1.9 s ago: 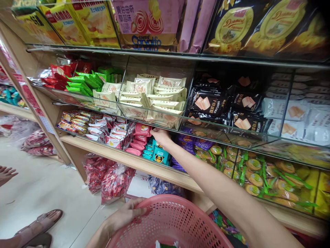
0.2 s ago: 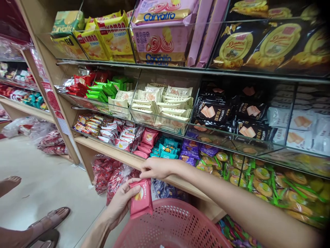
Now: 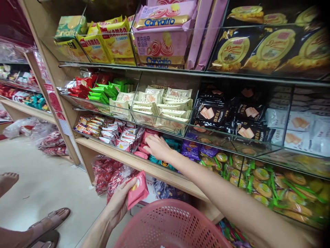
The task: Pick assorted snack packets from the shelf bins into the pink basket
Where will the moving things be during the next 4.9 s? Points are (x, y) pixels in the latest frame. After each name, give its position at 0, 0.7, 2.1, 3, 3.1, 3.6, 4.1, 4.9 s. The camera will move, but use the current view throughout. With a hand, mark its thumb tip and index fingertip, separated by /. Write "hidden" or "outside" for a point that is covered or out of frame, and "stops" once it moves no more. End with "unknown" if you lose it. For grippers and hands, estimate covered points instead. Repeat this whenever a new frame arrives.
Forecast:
stack of pink snack packets: (138, 190) (132, 184) (130, 186) (130, 186) (132, 186) (165, 212) outside outside
left hand: (139, 181)/(140, 177) (131, 180)/(133, 178) (131, 181)/(131, 175) (130, 180)/(131, 177) (130, 181)/(132, 177) (155, 196)/(160, 191) (209, 238)/(229, 247) outside
right hand: (144, 148)/(145, 146) (146, 142)/(145, 133) (149, 141)/(146, 135) (149, 141)/(147, 141) (150, 149)/(146, 149) (175, 220)/(169, 201) outside outside

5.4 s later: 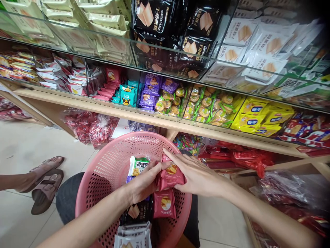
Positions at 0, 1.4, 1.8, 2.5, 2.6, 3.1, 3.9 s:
stack of pink snack packets: (171, 174) (174, 179) (178, 182) (169, 211) (167, 211) (164, 210) (177, 212)
left hand: (171, 163)/(171, 160) (175, 185)/(172, 161) (169, 189)/(166, 163) (134, 168)/(139, 161) (135, 170)/(140, 163) (152, 200)/(158, 174) (167, 224)/(183, 185)
right hand: (176, 186)/(165, 150) (181, 180)/(171, 177) (183, 189)/(173, 185) (179, 237)/(157, 189) (177, 240)/(154, 188) (174, 239)/(154, 190) (191, 237)/(170, 179)

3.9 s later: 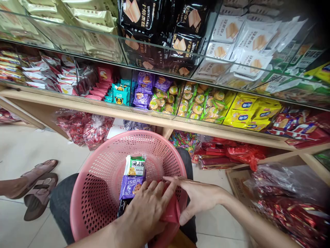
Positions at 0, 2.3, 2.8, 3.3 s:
stack of pink snack packets: (171, 208) (162, 206) stops
pink snack packet: hidden (183, 171) (163, 161) hidden
right hand: (185, 231)/(165, 177) (183, 179)/(181, 160) (169, 168)/(165, 155) (160, 180)/(154, 167)

